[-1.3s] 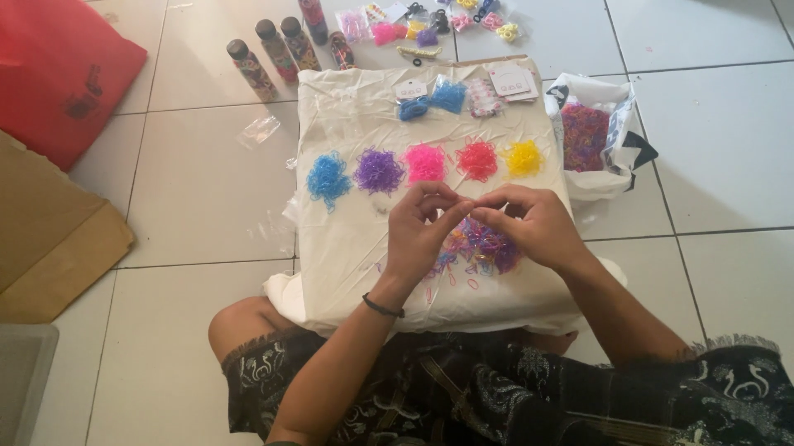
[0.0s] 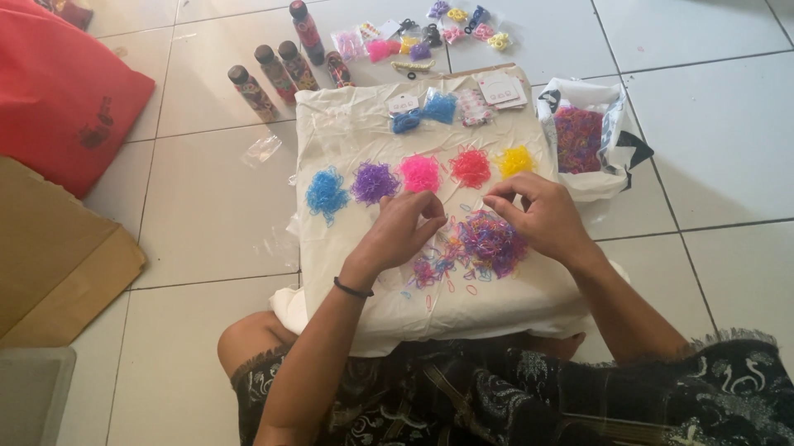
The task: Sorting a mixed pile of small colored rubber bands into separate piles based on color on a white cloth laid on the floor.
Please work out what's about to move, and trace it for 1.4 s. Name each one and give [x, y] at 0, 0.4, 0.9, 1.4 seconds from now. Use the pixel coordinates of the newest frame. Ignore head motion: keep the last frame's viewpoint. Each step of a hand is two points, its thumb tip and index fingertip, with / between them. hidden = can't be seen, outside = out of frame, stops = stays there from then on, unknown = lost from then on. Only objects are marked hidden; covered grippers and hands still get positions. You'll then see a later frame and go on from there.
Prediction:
small blue rubber band: [445, 219] [463, 222] [457, 222] [315, 190]
left hand: [444, 224]/[439, 218] [464, 229]/[467, 213] [455, 217]/[453, 215] [314, 187]/[312, 189]
right hand: [490, 199]/[487, 195] [471, 223]/[464, 223] [468, 224]/[457, 225] [475, 216]/[466, 208]

